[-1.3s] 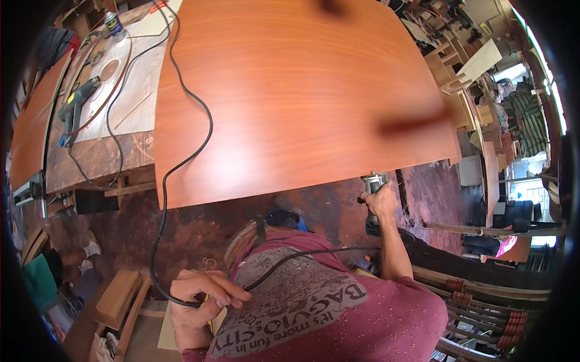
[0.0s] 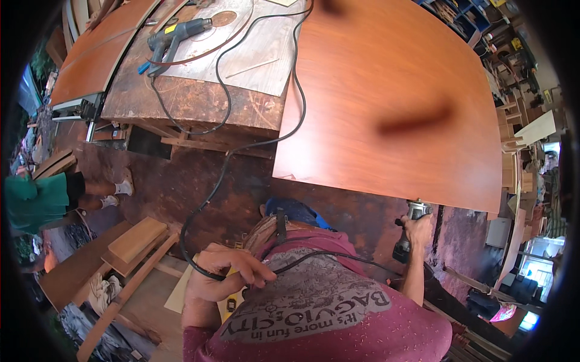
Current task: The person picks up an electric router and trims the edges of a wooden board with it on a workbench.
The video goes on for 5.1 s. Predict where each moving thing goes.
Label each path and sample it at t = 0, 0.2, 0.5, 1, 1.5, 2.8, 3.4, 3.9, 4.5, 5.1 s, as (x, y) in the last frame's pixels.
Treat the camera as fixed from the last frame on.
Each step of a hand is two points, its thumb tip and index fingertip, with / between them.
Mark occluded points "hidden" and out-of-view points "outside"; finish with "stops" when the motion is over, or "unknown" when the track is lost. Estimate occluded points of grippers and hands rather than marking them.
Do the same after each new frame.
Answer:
silver and teal electric trim router: (411, 228) (404, 229) (397, 233) (383, 215) (360, 223) (308, 211) (292, 212) (323, 224) (333, 216) (322, 214)
black power cord: (201, 271) (186, 257) (181, 227) (167, 196) (141, 190) (104, 204) (98, 199) (106, 182) (142, 143) (136, 127)
left hand: (244, 277)/(246, 280) (229, 266)/(230, 269) (210, 234)/(213, 240) (191, 216)/(191, 221) (159, 210)/(157, 217) (119, 213)/(115, 217) (114, 209)/(110, 213) (125, 196)/(122, 198) (165, 154)/(164, 156) (158, 139)/(156, 141)
right hand: (405, 216)/(428, 212) (398, 216)/(420, 213) (388, 213)/(413, 202) (372, 207)/(397, 199) (352, 206)/(381, 202) (297, 197)/(333, 198) (280, 198)/(319, 198) (310, 211)/(347, 214) (322, 209)/(353, 206) (311, 209)/(344, 204)

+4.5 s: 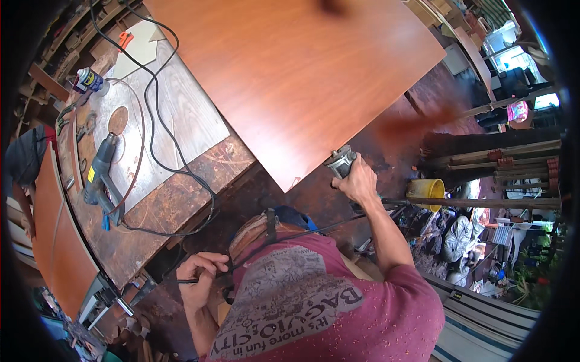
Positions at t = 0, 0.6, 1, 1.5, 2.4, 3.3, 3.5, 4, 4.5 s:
silver and teal electric trim router: (349, 176) (341, 182) (332, 193) (322, 203) (310, 210) (350, 217) (355, 220) (365, 219) (356, 211)
black power cord: (188, 281) (167, 275) (154, 270) (151, 268) (143, 268) (219, 258) (254, 219) (252, 220) (263, 242)
left hand: (211, 268)/(212, 269) (192, 263)/(193, 267) (181, 263)/(181, 265) (178, 263)/(179, 266) (169, 265)/(169, 268) (251, 232)/(256, 211) (276, 205)/(291, 176) (273, 203)/(289, 174) (299, 231)/(303, 221)
right hand: (337, 179)/(354, 156) (331, 187)/(348, 161) (313, 197)/(334, 174) (304, 205)/(323, 184) (292, 213)/(314, 193) (356, 199)/(356, 191) (361, 203)/(359, 194) (366, 203)/(365, 196) (366, 189)/(360, 180)

